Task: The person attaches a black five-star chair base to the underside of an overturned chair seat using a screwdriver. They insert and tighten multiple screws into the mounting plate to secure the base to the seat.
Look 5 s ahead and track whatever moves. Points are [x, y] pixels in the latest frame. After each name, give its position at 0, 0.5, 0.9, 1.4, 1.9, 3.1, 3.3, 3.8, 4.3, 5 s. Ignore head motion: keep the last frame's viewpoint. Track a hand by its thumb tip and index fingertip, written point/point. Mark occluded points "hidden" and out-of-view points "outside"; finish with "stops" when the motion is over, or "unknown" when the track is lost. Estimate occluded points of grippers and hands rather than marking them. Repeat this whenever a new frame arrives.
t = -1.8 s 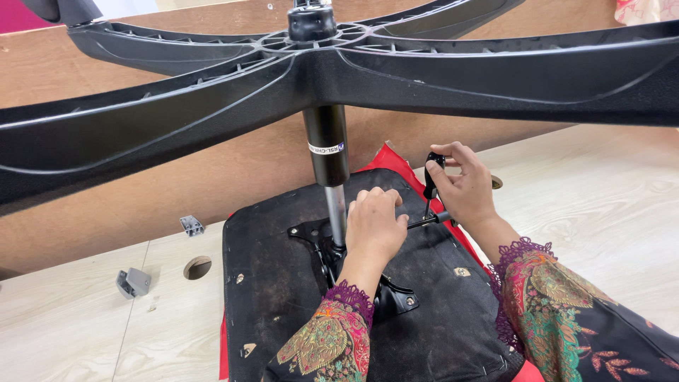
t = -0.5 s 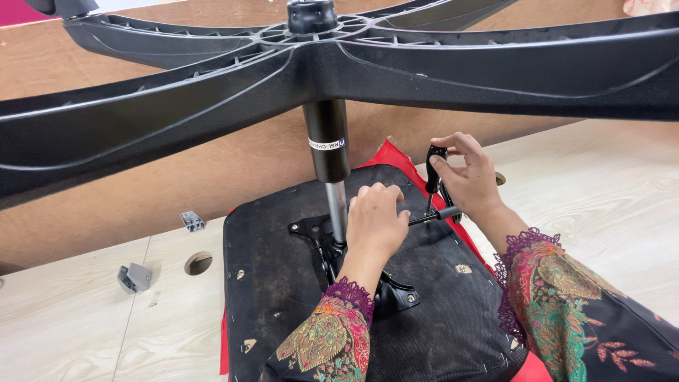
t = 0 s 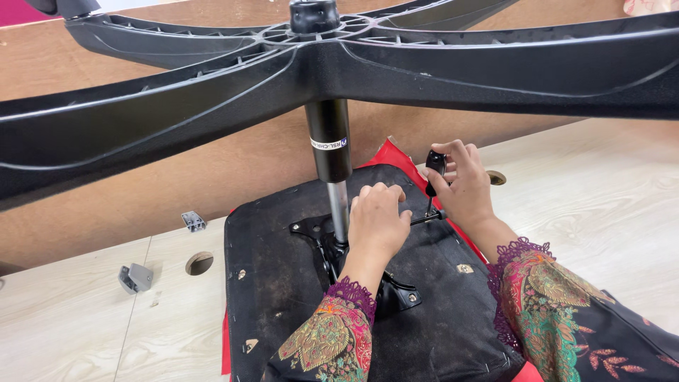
right hand: [426, 170]/[436, 151] [441, 154]/[447, 148] [439, 158]/[441, 145] [436, 170]/[433, 147] [435, 170]/[433, 147] [438, 171]/[438, 146] [439, 170]/[441, 145] [438, 166]/[440, 140] [435, 181]/[444, 143] [437, 179]/[450, 145]

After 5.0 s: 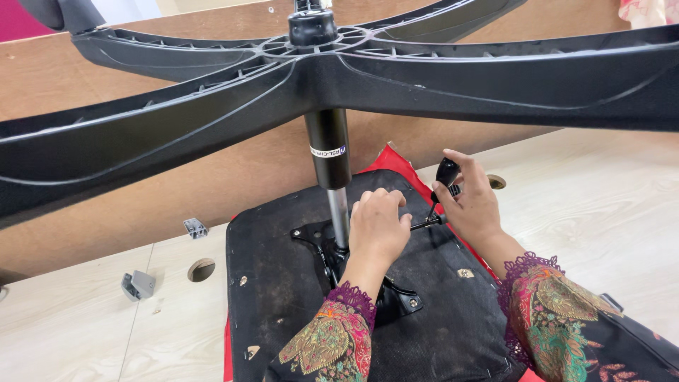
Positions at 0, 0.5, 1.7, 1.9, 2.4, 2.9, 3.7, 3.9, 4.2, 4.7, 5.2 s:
black-handled screwdriver: [440, 187] [469, 174] [420, 260] [424, 262] [430, 265] [440, 282] [448, 294] stops
small silver screw: hidden hidden hidden hidden hidden hidden hidden hidden hidden [388, 296] [359, 338]
left hand: [408, 217]/[402, 206] [393, 206]/[397, 201] [403, 206]/[404, 203] [402, 207]/[401, 202] [388, 225]/[385, 221] [350, 311]/[322, 290] [351, 341]/[324, 315] [351, 341]/[324, 316] [351, 341]/[326, 317] [364, 345]/[346, 315] [364, 342]/[361, 332]
right hand: [436, 185]/[448, 151] [484, 167]/[511, 141] [423, 277]/[436, 259] [422, 277]/[436, 258] [421, 280]/[440, 258] [433, 274]/[451, 261] [391, 264]/[386, 259] [392, 264]/[389, 258] [397, 263]/[404, 259] [390, 301]/[395, 293] [368, 340]/[374, 330]

